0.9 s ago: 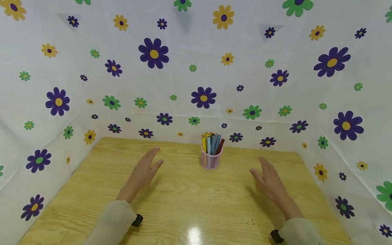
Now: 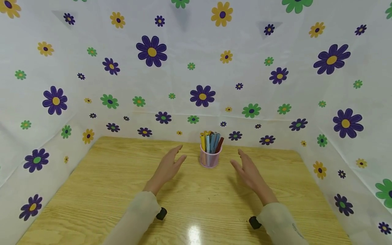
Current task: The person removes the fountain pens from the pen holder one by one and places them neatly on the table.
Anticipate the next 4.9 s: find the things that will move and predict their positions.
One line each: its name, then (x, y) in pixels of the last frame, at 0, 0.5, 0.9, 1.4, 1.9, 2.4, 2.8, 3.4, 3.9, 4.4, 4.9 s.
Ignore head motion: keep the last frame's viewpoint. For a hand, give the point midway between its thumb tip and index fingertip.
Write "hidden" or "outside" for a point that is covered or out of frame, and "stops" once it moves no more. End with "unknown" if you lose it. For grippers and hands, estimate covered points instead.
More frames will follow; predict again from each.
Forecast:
pink pen holder: (209, 158) (209, 158) (209, 158) (210, 158) (210, 159) (210, 162) (208, 165) (206, 170) (203, 176) (199, 181) (196, 187)
left hand: (185, 149) (194, 146) (198, 143) (203, 143) (204, 145) (202, 146) (202, 149) (199, 153) (197, 158) (193, 164) (189, 168)
right hand: (236, 153) (227, 148) (222, 145) (221, 143) (220, 144) (219, 146) (218, 149) (216, 154) (213, 159) (209, 165) (205, 170)

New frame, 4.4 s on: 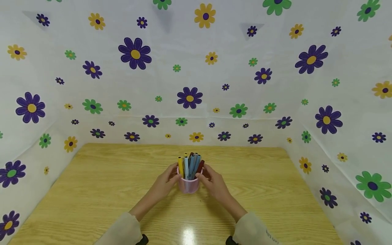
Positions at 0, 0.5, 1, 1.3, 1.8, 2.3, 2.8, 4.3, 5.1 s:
pink pen holder: (189, 184) (186, 190) (181, 195) (178, 196) (174, 197) stops
dark red fountain pen: (200, 169) (200, 169) (200, 169) (200, 169) (200, 169) (200, 169) (200, 169) (183, 186) (202, 173)
left hand: (183, 166) (178, 171) (174, 174) (171, 176) (167, 176) stops
right hand: (199, 166) (195, 172) (191, 176) (188, 178) (185, 178) (183, 179) (184, 178) (188, 173) (211, 156)

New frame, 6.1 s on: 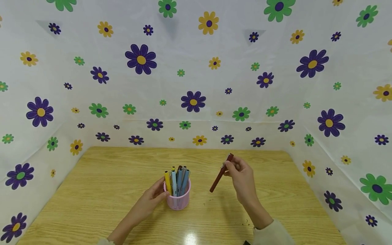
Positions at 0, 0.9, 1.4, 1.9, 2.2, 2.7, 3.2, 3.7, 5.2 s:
dark red fountain pen: (221, 174) (214, 185) (208, 189) (203, 190) (203, 191) (202, 193) (202, 195) stops
right hand: (226, 159) (217, 169) (211, 172) (204, 174) (204, 174) (202, 177) (202, 178) (202, 179) (198, 166)

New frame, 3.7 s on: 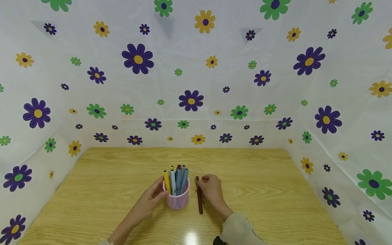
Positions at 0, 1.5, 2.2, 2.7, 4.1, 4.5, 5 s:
blue fountain pen: (183, 182) (183, 182) (183, 182) (183, 183) (190, 175) (195, 170) (206, 166)
right hand: (201, 178) (197, 165) (190, 169) (186, 171) (194, 163) (202, 158) (213, 153)

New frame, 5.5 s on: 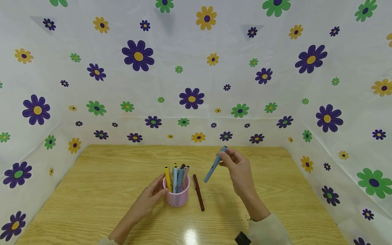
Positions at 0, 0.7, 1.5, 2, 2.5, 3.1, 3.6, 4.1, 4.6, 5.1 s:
blue fountain pen: (215, 165) (219, 168) (220, 176) (217, 181) (214, 184) (210, 187) (208, 189) (205, 190) (205, 191) (203, 193)
right hand: (221, 151) (225, 155) (224, 163) (221, 167) (218, 170) (215, 171) (212, 173) (209, 172) (208, 173) (206, 174)

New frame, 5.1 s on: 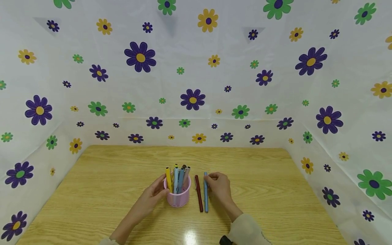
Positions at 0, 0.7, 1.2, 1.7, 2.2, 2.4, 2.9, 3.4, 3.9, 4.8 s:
light grey fountain pen: (186, 178) (186, 178) (186, 178) (186, 178) (186, 178) (186, 178) (185, 179) (185, 179) (189, 173) (211, 160)
right hand: (207, 175) (208, 176) (208, 169) (200, 167) (192, 168) (190, 169) (187, 170) (188, 170) (194, 164) (218, 148)

